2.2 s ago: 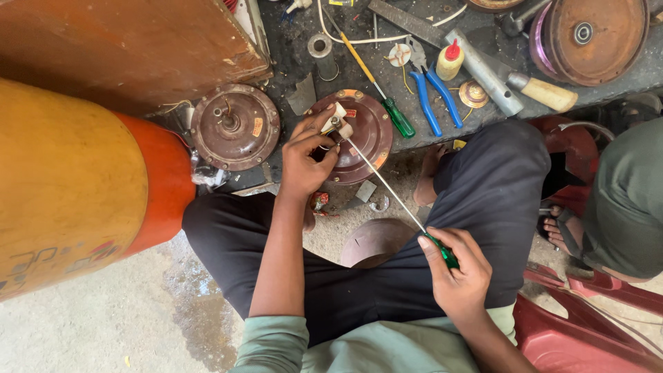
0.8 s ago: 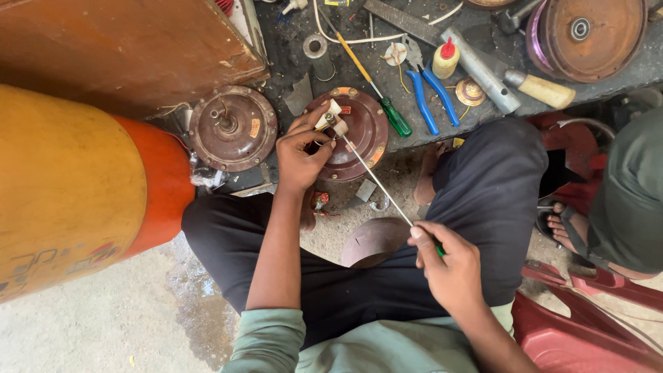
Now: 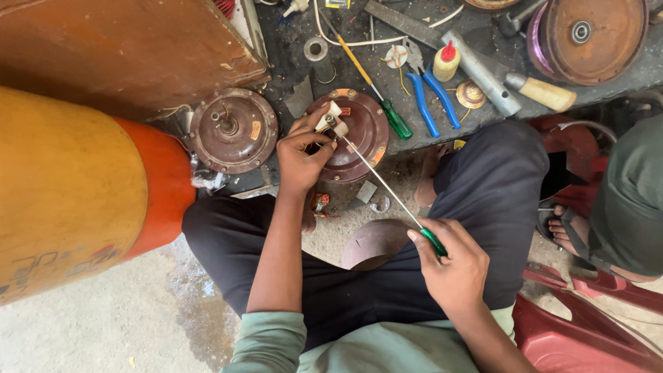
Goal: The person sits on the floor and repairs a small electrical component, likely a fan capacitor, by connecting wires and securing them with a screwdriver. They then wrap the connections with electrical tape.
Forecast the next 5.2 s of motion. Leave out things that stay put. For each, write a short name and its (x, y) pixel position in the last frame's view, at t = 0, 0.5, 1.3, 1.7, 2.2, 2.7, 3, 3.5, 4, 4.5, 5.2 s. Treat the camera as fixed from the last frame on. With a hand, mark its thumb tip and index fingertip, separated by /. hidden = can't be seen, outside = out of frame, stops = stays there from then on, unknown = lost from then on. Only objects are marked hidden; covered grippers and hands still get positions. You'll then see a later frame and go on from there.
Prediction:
left hand: (332, 148)/(332, 142) (332, 149)/(332, 142) (331, 147)/(327, 147) (330, 146)/(328, 147) (328, 144)/(328, 144) (331, 137)/(335, 131) (333, 136)/(336, 131) (341, 139)/(333, 133) (343, 140)/(329, 104) stops
right hand: (414, 231)/(421, 219) (419, 231)/(421, 222) (426, 225)/(424, 221) (427, 225)/(425, 218) (424, 224)/(423, 218) (424, 226)/(432, 215) (430, 218)/(433, 210) (426, 221)/(434, 210) (423, 225)/(431, 214) stops

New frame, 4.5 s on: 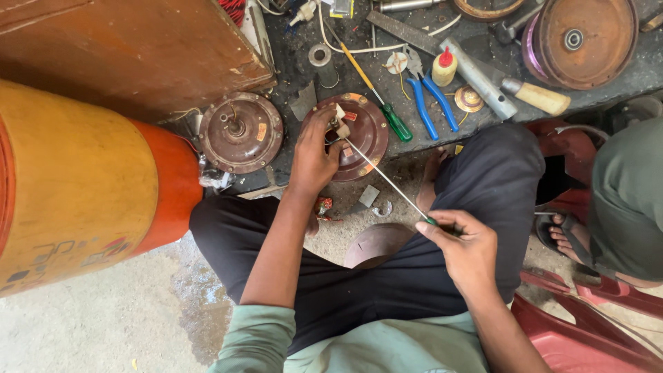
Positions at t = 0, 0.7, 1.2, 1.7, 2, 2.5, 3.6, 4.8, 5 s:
left hand: (345, 143)/(334, 109) (344, 142)/(332, 108) (342, 142)/(334, 107) (342, 141)/(335, 107) (341, 142)/(334, 108) (344, 143)/(333, 112) (347, 139)/(334, 109) (348, 143)/(333, 104) (338, 149)/(317, 108)
right hand: (422, 224)/(426, 216) (423, 222)/(427, 214) (423, 221)/(424, 216) (415, 230)/(421, 219) (423, 225)/(417, 219) (425, 232)/(419, 223) (420, 225)/(422, 217) (431, 221)/(431, 212) (435, 219)/(431, 216)

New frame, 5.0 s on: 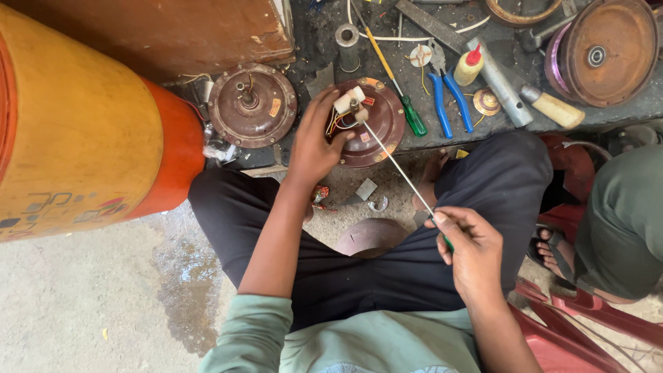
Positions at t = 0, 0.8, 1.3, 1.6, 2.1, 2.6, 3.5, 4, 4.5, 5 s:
left hand: (352, 136)/(337, 90) (331, 138)/(325, 140) (319, 140)/(315, 136) (315, 138)/(318, 138) (323, 142)/(323, 143) (310, 139)/(316, 155) (327, 138)/(340, 126) (355, 126)/(354, 118) (349, 131)/(344, 123) (342, 129)/(344, 126)

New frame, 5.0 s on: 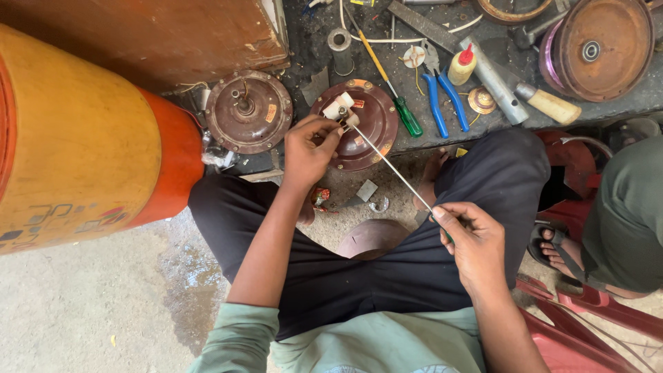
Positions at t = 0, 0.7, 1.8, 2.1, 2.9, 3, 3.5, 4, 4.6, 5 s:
left hand: (339, 132)/(340, 129) (344, 128)/(341, 127) (345, 131)/(342, 129) (347, 129)/(343, 127) (349, 128)/(344, 121) (349, 128)/(345, 119) (347, 129)/(345, 121) (349, 127)/(345, 124) (346, 126)/(346, 121) (348, 125)/(350, 119)

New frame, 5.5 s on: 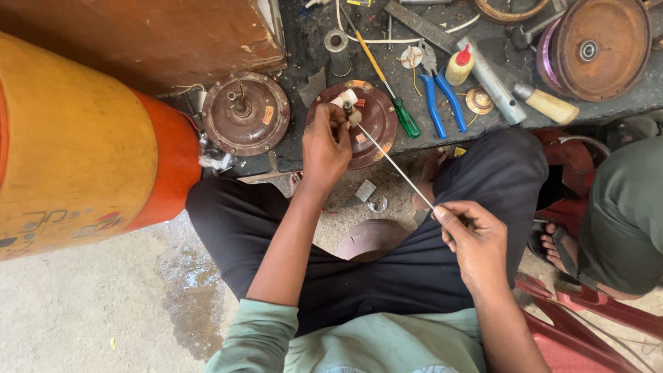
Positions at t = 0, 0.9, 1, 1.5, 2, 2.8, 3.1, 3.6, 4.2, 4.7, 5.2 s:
green-handled screwdriver with bare steel shaft: (412, 186) (414, 186) (414, 187) (414, 188) (413, 188) (405, 193) (406, 191) (404, 194) (404, 200) (404, 196) (401, 192)
left hand: (345, 124)/(339, 114) (354, 134)/(345, 91) (354, 129)/(349, 93) (352, 129)/(349, 95) (352, 129)/(348, 95) (349, 126)/(345, 93) stops
right hand: (438, 211)/(438, 208) (434, 216)/(438, 207) (437, 213)/(437, 207) (437, 214)/(437, 205) (433, 216)/(434, 206) (424, 218)/(425, 215) (426, 216)/(427, 211) (419, 221)/(423, 210) (422, 224)/(423, 215) (417, 221)/(422, 213) (425, 215)/(418, 213)

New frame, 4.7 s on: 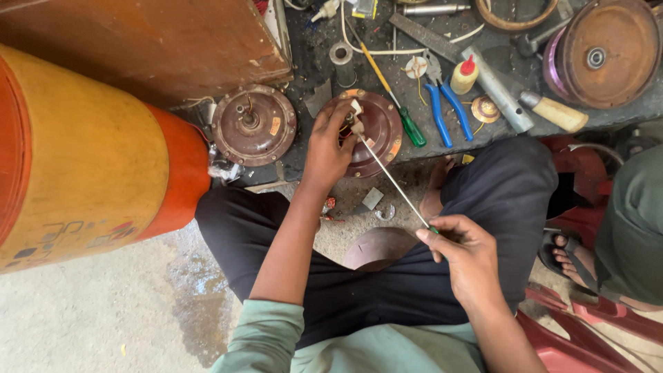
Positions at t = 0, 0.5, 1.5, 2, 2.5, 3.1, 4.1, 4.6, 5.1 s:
green-handled screwdriver with bare steel shaft: (410, 205) (407, 202) (372, 60) stops
roll of blue electrical tape: hidden hidden hidden hidden hidden (381, 185) (372, 191) (390, 167) (393, 162)
left hand: (356, 137)/(351, 101) (354, 135)/(349, 102) (309, 166)/(305, 157) (299, 172)/(295, 166) (302, 167)/(293, 158) (376, 192)/(369, 173) (338, 169)/(338, 168) (323, 168)/(339, 145) (341, 159)/(356, 143)
right hand: (423, 231)/(429, 222) (432, 224)/(425, 222) (456, 125)/(457, 108) unknown

